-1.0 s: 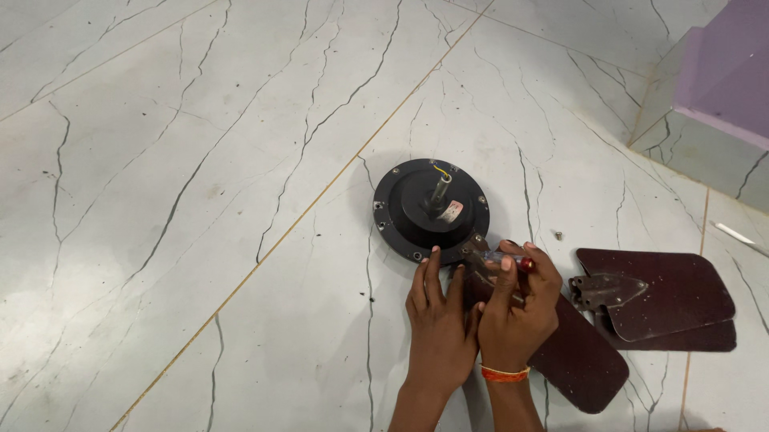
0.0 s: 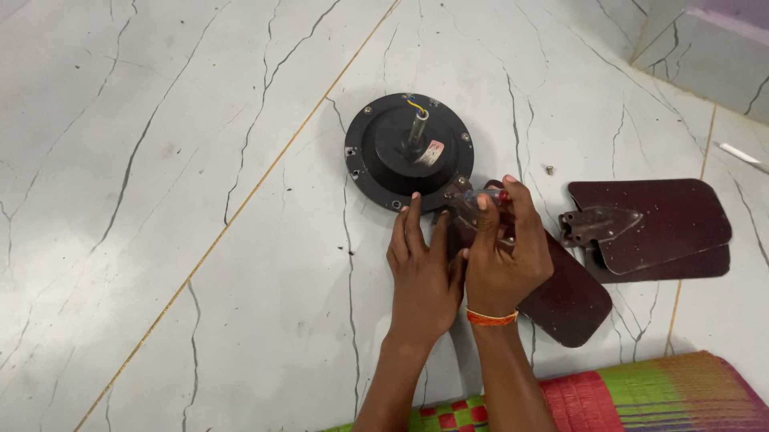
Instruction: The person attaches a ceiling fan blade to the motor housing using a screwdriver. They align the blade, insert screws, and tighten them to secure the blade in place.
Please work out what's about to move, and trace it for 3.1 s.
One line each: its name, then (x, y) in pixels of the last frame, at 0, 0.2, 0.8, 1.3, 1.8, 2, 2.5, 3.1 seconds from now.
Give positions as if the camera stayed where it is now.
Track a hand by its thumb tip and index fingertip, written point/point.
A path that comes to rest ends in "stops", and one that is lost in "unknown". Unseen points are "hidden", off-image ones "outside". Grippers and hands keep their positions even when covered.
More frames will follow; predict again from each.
screwdriver with clear handle and red cap: (487, 198) (491, 200) (479, 188) (482, 188) (484, 184) (487, 191) (491, 194) (456, 195)
left hand: (463, 249)/(443, 211) (463, 248)/(444, 210) (461, 255)/(445, 214) (461, 255)/(445, 215) (442, 243)/(418, 201) (442, 241)/(418, 201) (427, 251)/(421, 208) (428, 252)/(420, 207)
right hand: (482, 195)/(507, 181) (480, 194)/(508, 189) (486, 200)/(505, 177) (486, 199)/(511, 177) (483, 201)/(520, 171) (483, 198)/(516, 182) (483, 198)/(523, 183) (458, 202)/(463, 179)

